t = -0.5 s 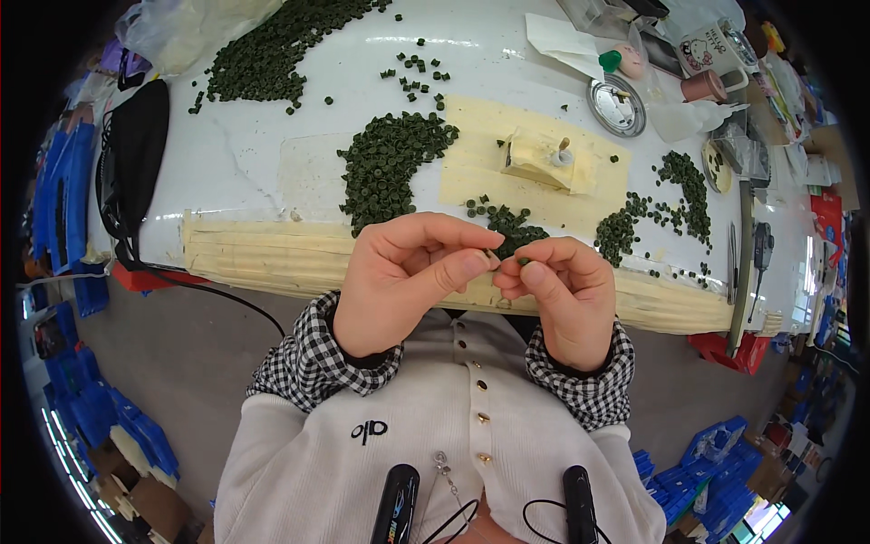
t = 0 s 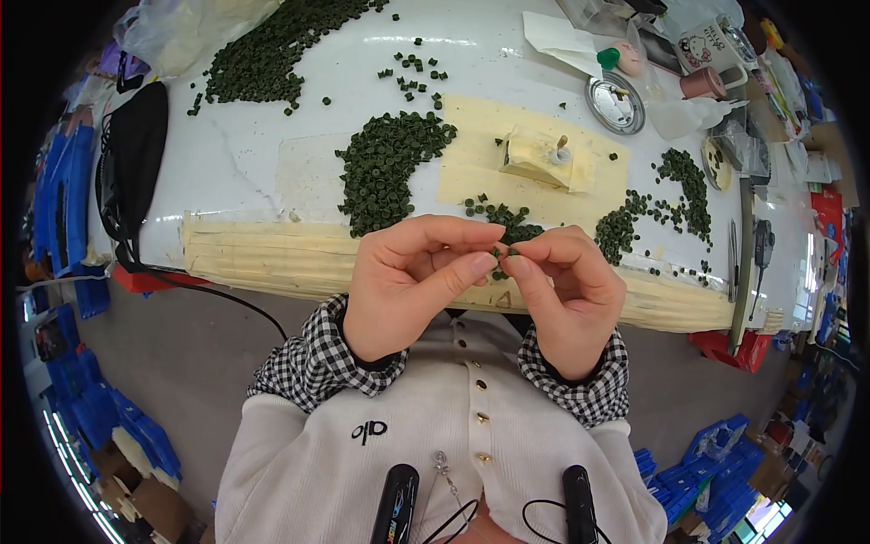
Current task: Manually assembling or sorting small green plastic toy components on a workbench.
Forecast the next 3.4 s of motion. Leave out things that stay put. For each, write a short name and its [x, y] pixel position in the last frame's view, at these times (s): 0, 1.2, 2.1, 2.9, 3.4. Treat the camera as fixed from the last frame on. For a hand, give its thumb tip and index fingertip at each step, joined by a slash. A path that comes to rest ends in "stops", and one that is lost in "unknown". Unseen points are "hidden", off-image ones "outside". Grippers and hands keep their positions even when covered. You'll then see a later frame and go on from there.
small green plastic toy wheel: [513, 252] [495, 242] [496, 236] [500, 244] [491, 238]
thin metal axle pin: [496, 252] hidden hidden hidden [504, 234]
left hand: [479, 265]/[493, 237] [477, 244]/[490, 229] [475, 253]/[487, 226] [481, 259]/[489, 234] [473, 253]/[480, 231]
right hand: [513, 266]/[519, 248] [507, 269]/[507, 235] [508, 272]/[503, 236] [514, 273]/[507, 242] [577, 150]/[583, 129]

